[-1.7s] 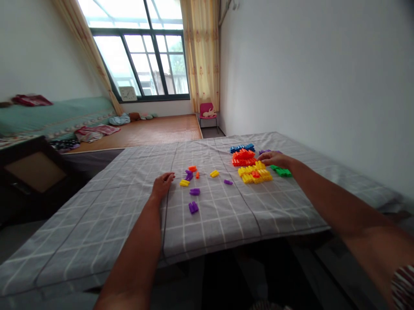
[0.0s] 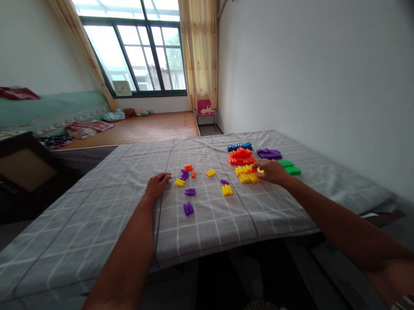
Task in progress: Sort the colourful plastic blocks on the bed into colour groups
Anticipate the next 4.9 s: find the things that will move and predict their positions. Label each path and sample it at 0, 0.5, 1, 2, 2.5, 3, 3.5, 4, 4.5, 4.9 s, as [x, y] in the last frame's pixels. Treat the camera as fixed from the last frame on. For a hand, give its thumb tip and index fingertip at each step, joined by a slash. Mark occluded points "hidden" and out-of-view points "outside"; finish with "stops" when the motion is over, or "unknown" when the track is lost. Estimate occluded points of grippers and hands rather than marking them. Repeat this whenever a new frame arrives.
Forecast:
small orange plastic block: [254, 170] [248, 160] hidden hidden hidden hidden hidden hidden hidden hidden
yellow plastic block: [211, 173] [211, 173] [211, 173] [210, 175] [248, 173] hidden hidden hidden hidden hidden
yellow plastic block: [180, 183] [180, 183] [180, 183] [180, 183] [180, 183] [180, 183] [179, 185] [258, 164] hidden hidden
right hand: [257, 173]/[254, 169] [247, 160]/[247, 159] [233, 193]/[228, 186] [212, 176]/[206, 175] [244, 175]/[246, 168] [208, 179]/[205, 176] [182, 186]/[177, 183] [255, 166]/[258, 164] [254, 166]/[257, 169] [196, 176]/[191, 173]

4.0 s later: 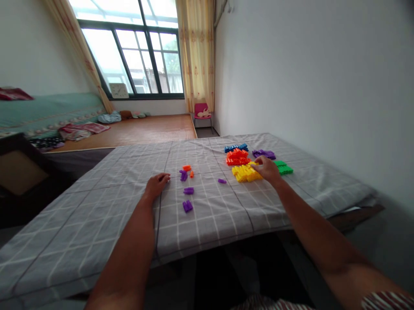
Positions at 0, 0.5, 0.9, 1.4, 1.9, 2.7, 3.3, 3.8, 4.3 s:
purple plastic block: [183, 173] [183, 173] [183, 173] [192, 166] [272, 148] hidden hidden hidden hidden
purple plastic block: [184, 177] [184, 177] [184, 177] [184, 177] [184, 177] [184, 177] [184, 177] [207, 163] [274, 148]
right hand: [251, 165]/[253, 164] [249, 165]/[252, 168] [194, 175]/[189, 173] [190, 170]/[190, 169] [270, 149]/[272, 147] [268, 145]/[268, 148] [186, 178]/[181, 178] [206, 164]/[206, 162] [273, 148]/[275, 148]

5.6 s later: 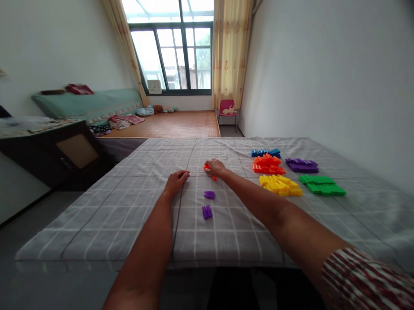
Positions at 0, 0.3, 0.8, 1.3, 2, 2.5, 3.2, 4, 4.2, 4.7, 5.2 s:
orange plastic block: [208, 166] [234, 159] [268, 158] hidden hidden hidden hidden hidden hidden hidden hidden
small orange plastic block: [213, 177] [213, 177] [213, 177] [213, 177] [281, 161] hidden hidden hidden hidden hidden hidden
purple plastic block: [210, 195] [210, 195] [210, 195] [210, 195] [210, 195] [210, 195] [232, 185] [304, 162] hidden hidden hidden
small purple plastic block: [247, 189] [247, 189] [247, 189] [247, 189] [247, 189] [247, 189] [247, 189] [247, 189] [247, 189] [251, 180] [300, 161]
right hand: [205, 170]/[205, 165] [235, 163]/[233, 157] [271, 165]/[267, 163] [219, 178]/[216, 175] [280, 164]/[280, 163] [259, 168]/[257, 168] [235, 191]/[230, 186] [301, 162]/[306, 163] [279, 165]/[278, 164] [252, 181]/[250, 179] [298, 163]/[300, 162]

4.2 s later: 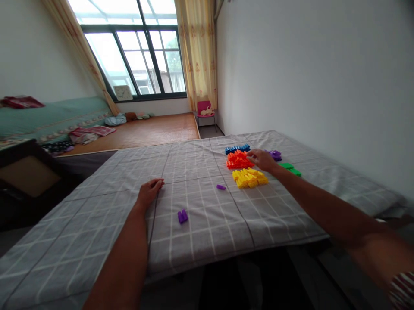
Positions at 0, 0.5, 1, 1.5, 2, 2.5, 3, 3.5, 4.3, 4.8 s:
small purple plastic block: [221, 187] [224, 178] [266, 153] hidden hidden hidden hidden hidden hidden hidden
wide purple plastic block: [183, 216] [183, 216] [183, 216] [183, 216] [183, 217] [225, 168] [276, 153] hidden hidden hidden
left hand: [163, 181]/[164, 180] [162, 181]/[163, 181] [163, 180]/[163, 180] [164, 181]/[165, 181] [163, 181]/[165, 181] [161, 180]/[161, 180] [161, 180]/[160, 180] [162, 182]/[161, 181] [170, 182]/[167, 179] [173, 183]/[171, 180]
right hand: [247, 160]/[247, 159] [225, 178]/[223, 177] [265, 155]/[266, 154] [221, 177]/[216, 177] [182, 223]/[179, 220] [227, 175]/[221, 167] [279, 158]/[273, 152] [294, 159]/[292, 157] [302, 170]/[299, 167] [305, 171]/[301, 168]

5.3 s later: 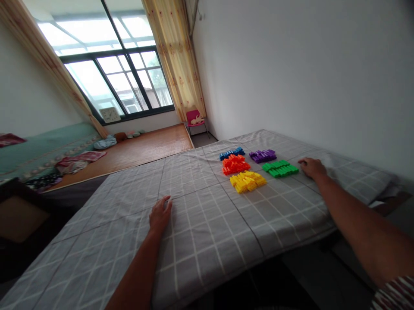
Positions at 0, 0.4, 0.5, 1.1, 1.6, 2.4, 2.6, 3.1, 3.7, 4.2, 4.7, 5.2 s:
bunch of yellow blocks: [248, 181] [248, 181] [248, 181] [248, 181] [247, 181] [201, 180] [193, 184] [177, 192] stops
bunch of orange blocks: [235, 164] [235, 164] [235, 164] [235, 164] [235, 164] [235, 164] [235, 164] [235, 164] [221, 172] [204, 180] [206, 186] [206, 186]
bunch of blue blocks: [232, 153] [232, 153] [232, 153] [232, 153] [232, 153] [232, 153] [232, 153] [232, 153] [232, 153] [232, 153] [232, 153] [221, 160]
left hand: [169, 201]/[170, 197] [171, 201]/[170, 198] [172, 201]/[172, 198] [237, 188]/[230, 173] [241, 197]/[231, 175] [203, 187]/[197, 174] [190, 181]/[185, 172] [192, 176]/[194, 170] [215, 182]/[210, 170] [196, 181]/[199, 178] [196, 177]/[197, 176] [197, 178]/[198, 175]
right hand: [303, 164]/[298, 163] [302, 163]/[297, 162] [301, 161]/[297, 160] [245, 164]/[252, 170] [258, 181]/[249, 172] [205, 188]/[200, 178] [199, 183]/[194, 173] [246, 145]/[244, 147] [225, 169]/[224, 163] [215, 166]/[208, 164] [228, 149]/[225, 150] unknown

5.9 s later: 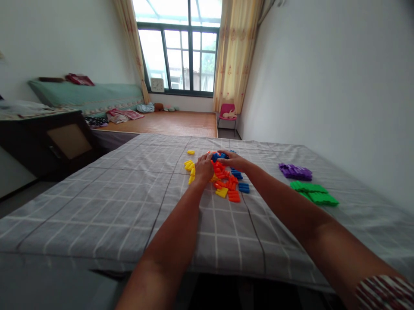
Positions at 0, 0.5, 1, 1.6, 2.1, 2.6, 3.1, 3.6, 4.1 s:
bunch of blue blocks: [221, 158] [236, 169] stops
bunch of purple blocks: [296, 172] [296, 172] [270, 172] [237, 172] [242, 172] stops
bunch of green blocks: [314, 193] [314, 193] [314, 193] [314, 193] [314, 193] [313, 192] [257, 180] [217, 166] [215, 167]
left hand: [211, 163]/[214, 154] [215, 161]/[218, 155] [217, 161]/[218, 157] [222, 162]/[223, 158] [220, 160]/[221, 155] [254, 176]/[255, 168] [253, 194]/[254, 175] [206, 162]/[212, 159] [198, 169]/[200, 166]
right hand: [219, 161]/[216, 153] [289, 153]/[288, 152] unknown

